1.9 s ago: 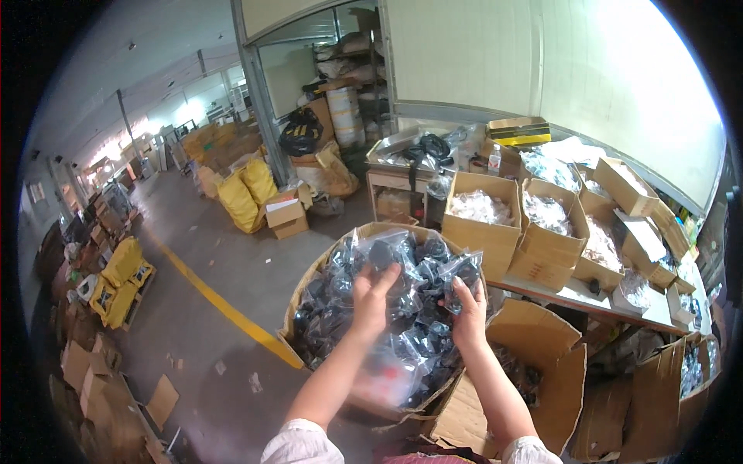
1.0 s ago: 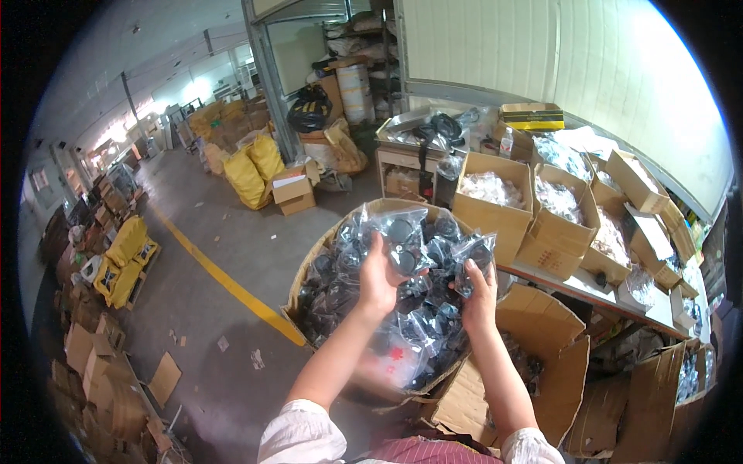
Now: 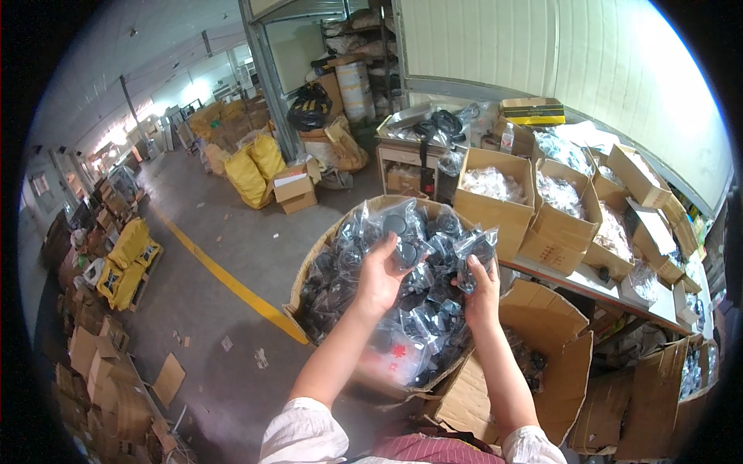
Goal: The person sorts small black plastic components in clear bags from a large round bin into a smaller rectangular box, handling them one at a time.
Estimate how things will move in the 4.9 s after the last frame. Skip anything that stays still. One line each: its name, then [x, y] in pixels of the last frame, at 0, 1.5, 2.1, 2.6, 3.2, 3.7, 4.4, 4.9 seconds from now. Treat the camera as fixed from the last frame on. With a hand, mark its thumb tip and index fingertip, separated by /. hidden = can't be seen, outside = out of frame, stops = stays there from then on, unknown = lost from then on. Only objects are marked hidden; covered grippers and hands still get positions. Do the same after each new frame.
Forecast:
clear bag of black caster wheels: [401, 238] [359, 245] [364, 238] [374, 240] [373, 240] [382, 238] hidden hidden
clear bag of black caster wheels: hidden hidden hidden hidden hidden [454, 276] [427, 255] [416, 248]
left hand: [390, 234]/[406, 232] [381, 251]/[380, 248] [379, 245]/[380, 250] [372, 241]/[417, 225] [354, 235]/[379, 225] [434, 268]/[434, 238] [416, 244]/[413, 239] [414, 243]/[401, 233]
right hand: [473, 259]/[475, 249] [475, 259]/[475, 249] [477, 259]/[476, 251] [478, 258]/[476, 250] [483, 262]/[477, 254] [491, 276]/[472, 262] [494, 263]/[473, 260] [494, 262]/[475, 260]

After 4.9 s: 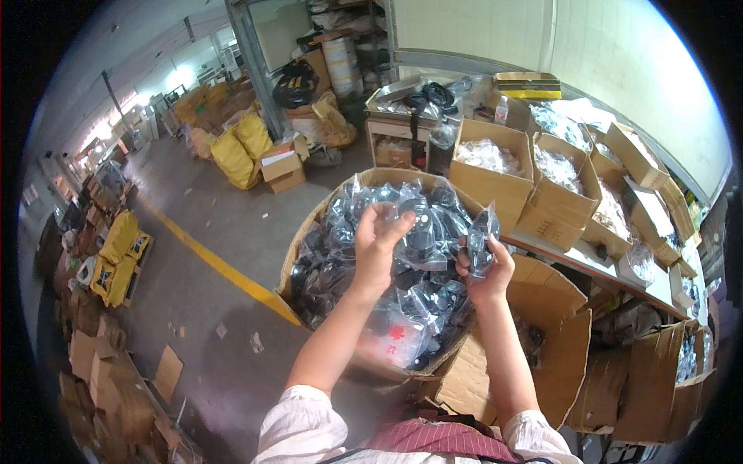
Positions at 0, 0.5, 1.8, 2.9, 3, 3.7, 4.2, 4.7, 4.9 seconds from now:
clear bag of black caster wheels: [482, 240] [482, 240] [460, 237] [438, 237] [437, 238] [428, 231] [409, 245] hidden hidden
left hand: [410, 217]/[396, 207] [420, 226]/[398, 210] [378, 215]/[375, 196] [426, 232]/[419, 226] [425, 232]/[418, 227] [403, 226]/[400, 223] [340, 209]/[343, 203] [448, 275]/[447, 245] [451, 279]/[449, 244]
right hand: [495, 237]/[474, 235] [494, 236]/[477, 234] [480, 233]/[462, 221] [439, 265]/[452, 236] [437, 266]/[447, 237] [456, 252]/[454, 228] [457, 258]/[453, 251] [506, 359]/[522, 343] [502, 374]/[521, 354]

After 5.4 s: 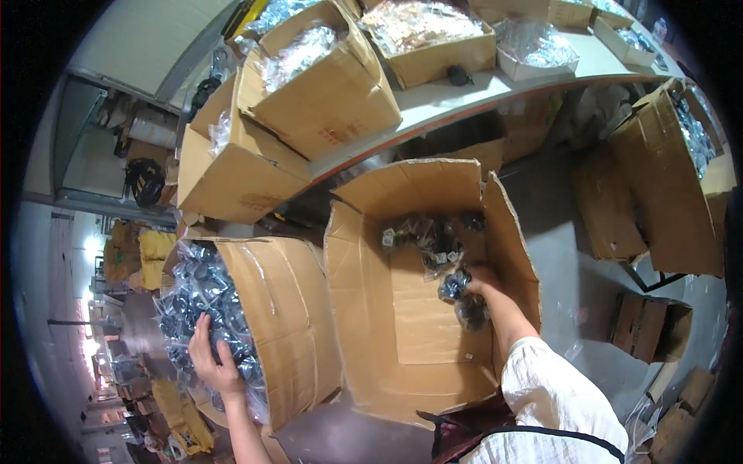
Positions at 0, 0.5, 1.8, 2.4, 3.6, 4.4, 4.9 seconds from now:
clear bag of black caster wheels: [453, 284] [380, 311] [212, 353] [219, 353] [208, 363] hidden hidden
clear bag of black caster wheels: [456, 290] [404, 329] [288, 406] [294, 403] [275, 411] [241, 374] [227, 366]
left hand: [222, 340]/[206, 319] [226, 332]/[216, 322] [192, 353]/[200, 337] [200, 351]/[211, 336] [191, 361]/[195, 344] [222, 386]/[207, 337] [235, 378]/[202, 346]
right hand: [465, 294]/[465, 275] [389, 324]/[371, 296] [264, 389]/[258, 375] [256, 374]/[260, 371] [251, 398]/[238, 367] [241, 370]/[231, 336] [255, 388]/[233, 341]

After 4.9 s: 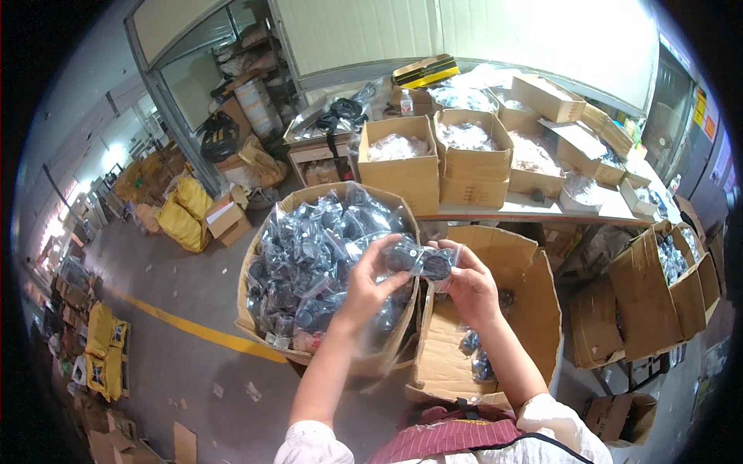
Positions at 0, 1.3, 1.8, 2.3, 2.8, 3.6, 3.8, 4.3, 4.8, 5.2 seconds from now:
clear bag of black caster wheels: hidden hidden hidden [489, 350] [478, 274] [414, 255] [414, 253] [419, 253] [423, 256] [424, 256]
left hand: [409, 276]/[402, 239] [349, 253]/[339, 232] [339, 254]/[326, 237] [357, 253]/[348, 237] [390, 260]/[390, 240] [398, 255]/[395, 247] [391, 250]/[396, 249] [396, 252]/[404, 253] [403, 266]/[401, 255] [408, 272]/[403, 252]
right hand: [457, 271]/[441, 244] [498, 316]/[505, 307] [472, 350]/[472, 323] [498, 352]/[497, 353] [506, 282]/[509, 274] [432, 274]/[423, 257] [441, 269]/[431, 265] [452, 259]/[448, 267] [458, 254]/[453, 262] [459, 257]/[453, 260]

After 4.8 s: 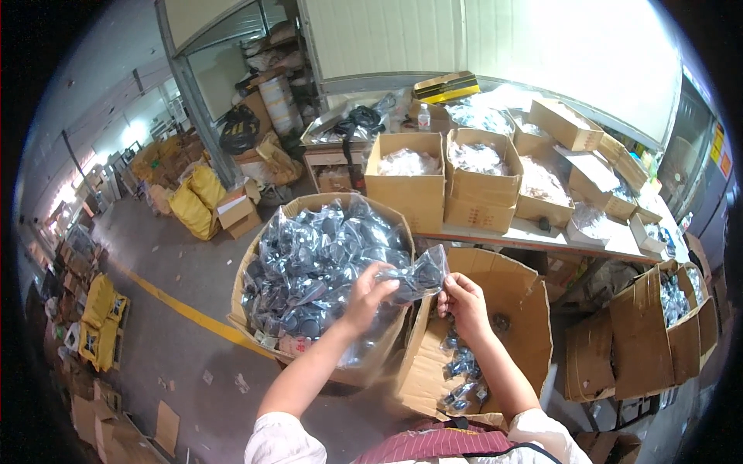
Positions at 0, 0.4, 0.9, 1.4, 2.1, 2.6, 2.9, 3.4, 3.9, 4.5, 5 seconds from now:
clear bag of black caster wheels: hidden hidden hidden hidden hidden hidden hidden hidden hidden [499, 314] [472, 343]
left hand: [393, 283]/[394, 272] [396, 290]/[396, 270] [396, 285]/[394, 271] [393, 282]/[393, 272] [393, 282]/[394, 273] [394, 280]/[397, 272] [390, 277]/[396, 272] [405, 290]/[406, 277] [338, 241]/[311, 225] [323, 251]/[317, 238] [326, 250]/[321, 240]
right hand: [450, 278]/[444, 285] [450, 281]/[444, 283] [447, 289]/[443, 289] [446, 290]/[442, 292] [445, 291]/[442, 293] [447, 295]/[443, 295] [448, 293]/[444, 295] [441, 292]/[432, 297] [479, 302]/[485, 294] [474, 350]/[484, 331] [459, 376]/[458, 365]

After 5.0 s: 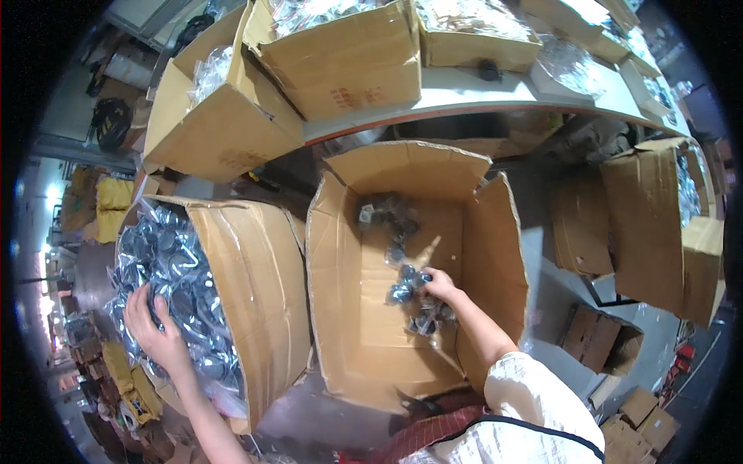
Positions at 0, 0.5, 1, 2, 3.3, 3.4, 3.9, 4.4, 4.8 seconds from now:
clear bag of black caster wheels: [403, 289] [371, 367] [352, 399] [276, 420] hidden hidden hidden hidden hidden
clear bag of black caster wheels: [414, 280] [406, 376] [399, 396] [362, 405] hidden hidden hidden hidden hidden
clear bag of black caster wheels: hidden hidden hidden hidden [404, 218] [404, 218] [397, 226] [409, 256] [381, 337]
left hand: [156, 299]/[146, 288] [188, 330]/[167, 307] [357, 414]/[342, 380] [262, 412]/[259, 391] [187, 347]/[151, 327] [189, 331]/[150, 317] [179, 357]/[142, 350] [184, 340]/[152, 326] [199, 391]/[186, 380]
right hand: [423, 290]/[419, 274] [418, 378]/[352, 335] [404, 395]/[373, 375] [387, 434]/[351, 365] [442, 242]/[448, 220] [437, 247]/[441, 223] [406, 259]/[390, 250] [410, 266]/[405, 240] [406, 360]/[370, 300]

